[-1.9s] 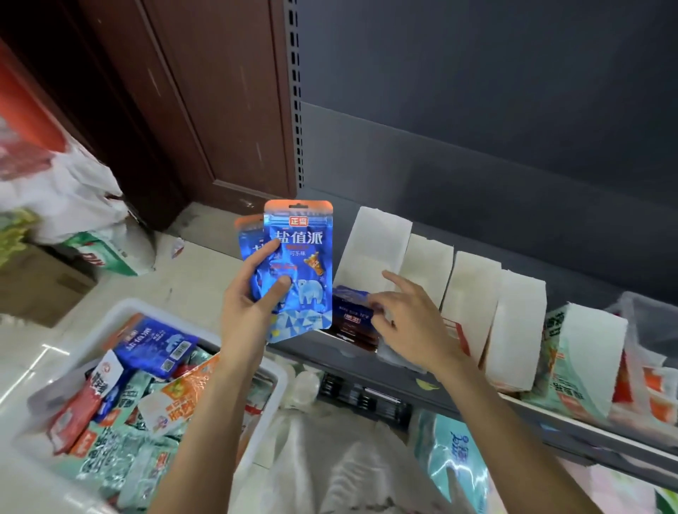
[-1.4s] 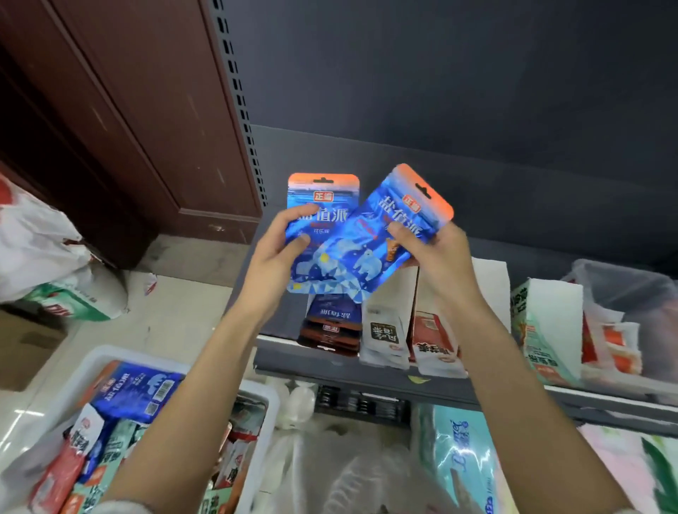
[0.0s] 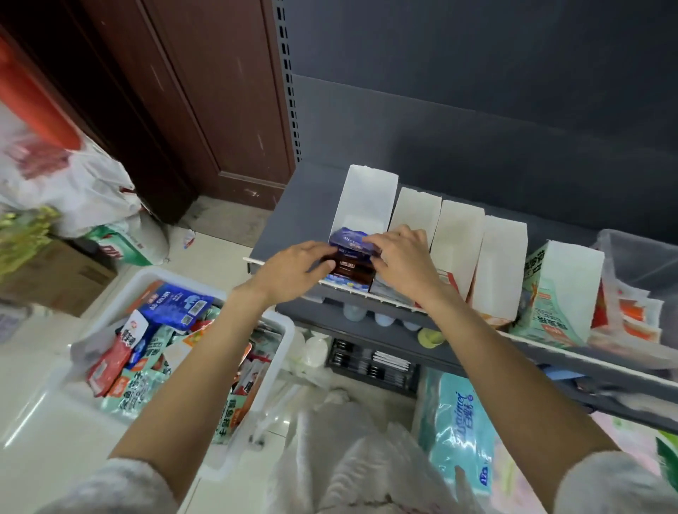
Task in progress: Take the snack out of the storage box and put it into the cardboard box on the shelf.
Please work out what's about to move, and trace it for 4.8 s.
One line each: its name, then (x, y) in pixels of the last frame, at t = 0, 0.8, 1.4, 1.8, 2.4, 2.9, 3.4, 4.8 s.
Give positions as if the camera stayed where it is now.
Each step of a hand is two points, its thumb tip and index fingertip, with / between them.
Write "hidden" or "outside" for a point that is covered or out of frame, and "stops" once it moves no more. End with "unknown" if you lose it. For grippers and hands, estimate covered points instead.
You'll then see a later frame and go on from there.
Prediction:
white and black seaweed snack packet: hidden hidden (213, 419) (201, 377) (278, 374) (440, 376) (455, 412) hidden
mint green snack packet: hidden (188, 416) (157, 396) (169, 347) (243, 343) (389, 398) (433, 421) (408, 279)
mint green snack packet: hidden hidden hidden (134, 315) (224, 310) (386, 341) (466, 363) (372, 227)
left hand: (332, 260)/(337, 245) (164, 430)/(150, 400) (161, 407)/(144, 368) (101, 370)/(106, 345) (236, 348)/(244, 333) (391, 370)/(400, 358) (467, 437)/(450, 387) (376, 244)/(383, 238)
right hand: (372, 249)/(364, 232) (241, 428)/(219, 412) (178, 404)/(184, 379) (183, 346)/(188, 333) (284, 346)/(285, 351) (474, 443)/(451, 418) (507, 399)/(508, 365) (441, 274)/(419, 259)

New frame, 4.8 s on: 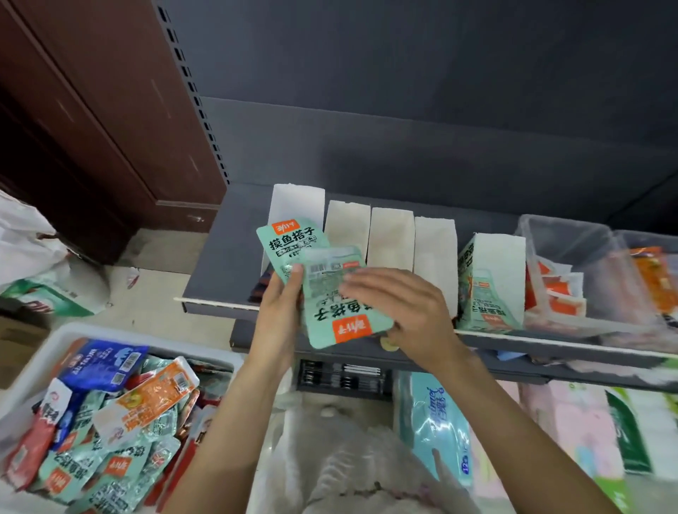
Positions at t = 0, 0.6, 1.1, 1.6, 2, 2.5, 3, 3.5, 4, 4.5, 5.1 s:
mint green snack packet: (339, 297) (546, 328) (636, 356) (512, 273) (493, 302) hidden hidden hidden hidden hidden hidden
mint green snack packet: (293, 249) (384, 287) (447, 303) (442, 255) (517, 274) (487, 300) (490, 312) stops
orange and white snack packet: (146, 402) (146, 402) (146, 402) (146, 402) (146, 402) (146, 402) (146, 402) (146, 402) (163, 405) (170, 408) (181, 412)
mint green snack packet: hidden hidden hidden hidden hidden hidden hidden hidden (101, 418) (104, 431) (55, 431)
mint green snack packet: hidden hidden hidden hidden hidden hidden hidden hidden hidden (127, 416) (138, 386)
left hand: (303, 265)/(311, 258) (391, 300)/(387, 273) (500, 277)/(494, 301) (463, 245)/(465, 239) (533, 268)/(536, 262) (499, 315)/(498, 280) (309, 425)/(308, 423) (92, 473)/(70, 450) (97, 443)/(88, 414) (84, 422)/(96, 420) outside/(19, 425)
right hand: (367, 289)/(343, 277) (566, 333)/(572, 323) (665, 374)/(658, 357) (532, 272)/(532, 264) (516, 327)/(509, 316) (521, 335)/(530, 319) (411, 425)/(402, 420) (180, 439)/(164, 441) (148, 438)/(125, 396) (149, 413)/(140, 402) (141, 412)/(153, 393)

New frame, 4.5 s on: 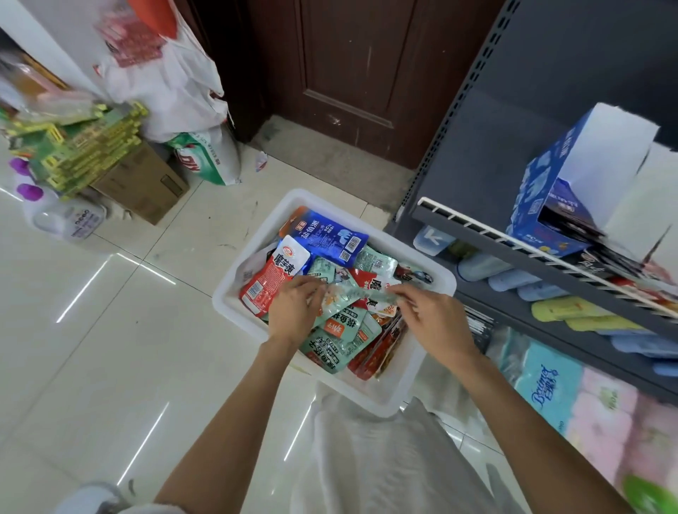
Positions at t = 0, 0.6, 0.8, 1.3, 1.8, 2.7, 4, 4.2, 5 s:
orange and white snack packet: (395, 299) (440, 310) (456, 316) (553, 379) (672, 447) outside outside outside outside
mint green snack packet: (334, 297) (336, 285) (363, 299) (506, 306) (645, 375) outside outside hidden hidden
mint green snack packet: (376, 294) (416, 272) (428, 275) (537, 322) (645, 386) outside outside outside outside
left hand: (325, 283)/(325, 285) (292, 264)/(311, 268) (337, 261)/(351, 271) (494, 296)/(501, 285) (644, 370)/(646, 350) outside outside outside outside
right hand: (398, 299)/(391, 286) (426, 298)/(425, 284) (444, 309)/(439, 289) (549, 362)/(568, 349) outside outside outside outside outside

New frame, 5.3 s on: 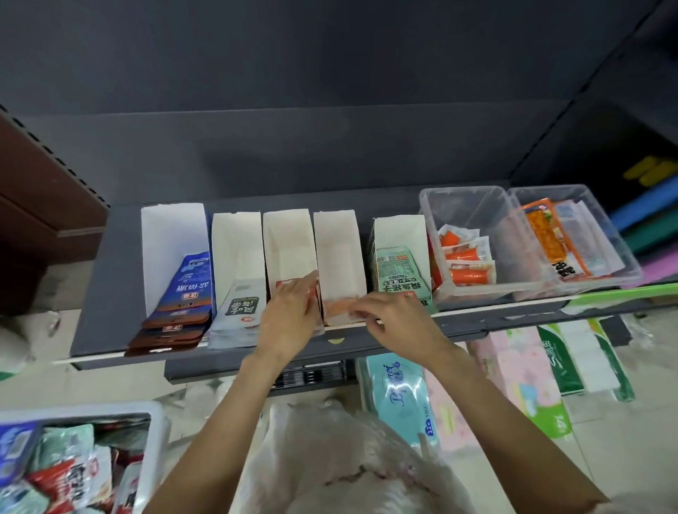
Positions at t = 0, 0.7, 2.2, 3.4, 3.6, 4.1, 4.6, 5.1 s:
red and white snack packet: (72, 482) (72, 482) (80, 475) (123, 431) (245, 401) (293, 298) (303, 314) hidden
mint green snack packet: hidden hidden (1, 510) (97, 439) (108, 416) (195, 378) (255, 318) (321, 245)
mint green snack packet: hidden hidden hidden (14, 437) (44, 416) (118, 365) (191, 314) (303, 255)
mint green snack packet: hidden hidden hidden outside outside (220, 471) (247, 405) (287, 356)
left hand: (310, 293)/(320, 267) outside outside (66, 473)/(58, 440) (86, 449)/(72, 416) (190, 398)/(171, 373) (248, 328)/(211, 304) (330, 287)/(298, 244)
right hand: (369, 314)/(347, 303) (213, 486)/(196, 482) (68, 474)/(96, 443) (143, 440)/(140, 443) (255, 433)/(272, 405) (311, 285)/(305, 277) (287, 302)/(273, 292) (304, 268)/(335, 227)

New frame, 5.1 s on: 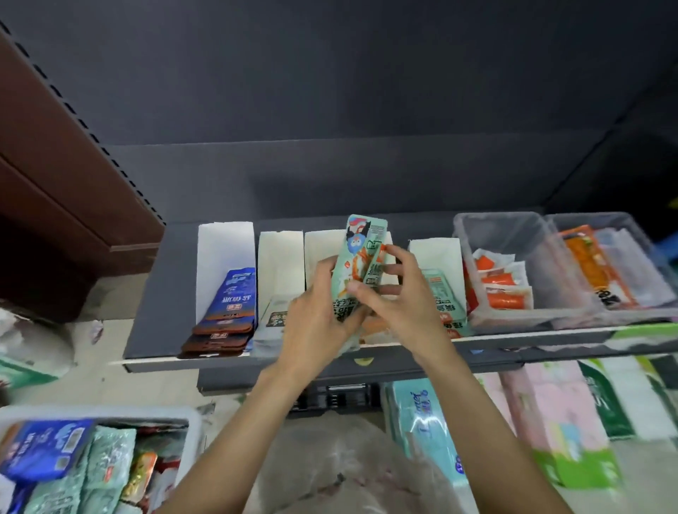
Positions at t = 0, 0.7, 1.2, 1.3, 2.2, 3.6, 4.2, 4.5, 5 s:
mint green snack packet: (362, 263) (440, 301) hidden hidden hidden hidden hidden hidden hidden
mint green snack packet: (347, 270) (351, 273) (406, 286) (436, 280) (435, 299) hidden hidden hidden hidden
mint green snack packet: (332, 360) (375, 312) (371, 261) (388, 268) (416, 231) (438, 299) stops
left hand: (372, 302)/(343, 260) (344, 255)/(344, 251) (410, 278)/(388, 250) (421, 281)/(405, 258) (418, 255)/(417, 212) (248, 349)/(262, 359) outside outside/(34, 499) outside/(37, 502)
right hand: (349, 283)/(378, 246) (463, 290)/(462, 283) (397, 302)/(419, 286) (418, 297)/(432, 281) (453, 335)/(440, 318) (415, 344)/(402, 336) (118, 500)/(126, 473) (133, 480)/(149, 428) (117, 466)/(138, 453)

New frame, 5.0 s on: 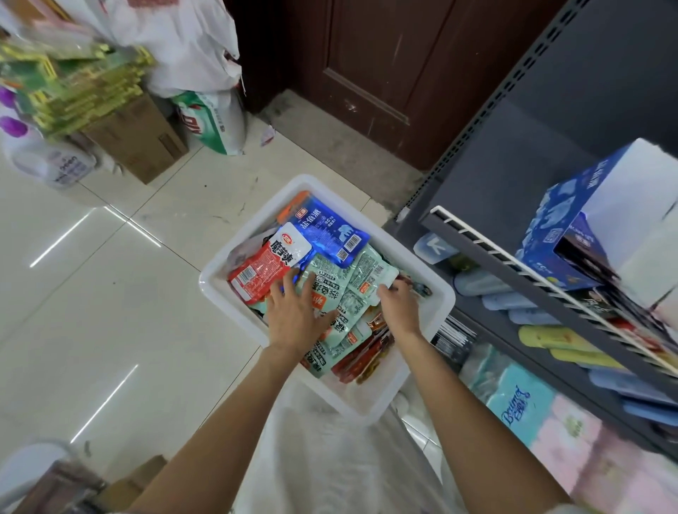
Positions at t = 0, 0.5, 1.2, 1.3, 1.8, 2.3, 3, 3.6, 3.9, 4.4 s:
mint green snack packet: (372, 276) (391, 278) (460, 299) (487, 298) (501, 299) (529, 294) outside outside outside outside
mint green snack packet: (347, 314) (378, 325) (435, 346) (454, 345) (455, 346) (459, 305) outside outside outside outside
mint green snack packet: (324, 286) (356, 282) (365, 317) (366, 330) (365, 343) (402, 312) (662, 344) outside outside outside
left hand: (338, 306)/(311, 269) (372, 308)/(342, 275) (345, 307)/(342, 294) (359, 308)/(347, 300) (370, 319)/(353, 296) (377, 281)/(400, 281) (665, 387)/(664, 367) outside outside outside
right hand: (374, 288)/(380, 287) (380, 288)/(393, 280) (471, 321)/(472, 332) (497, 324)/(499, 331) (503, 328)/(512, 326) (518, 327)/(532, 314) (672, 430)/outside outside outside outside

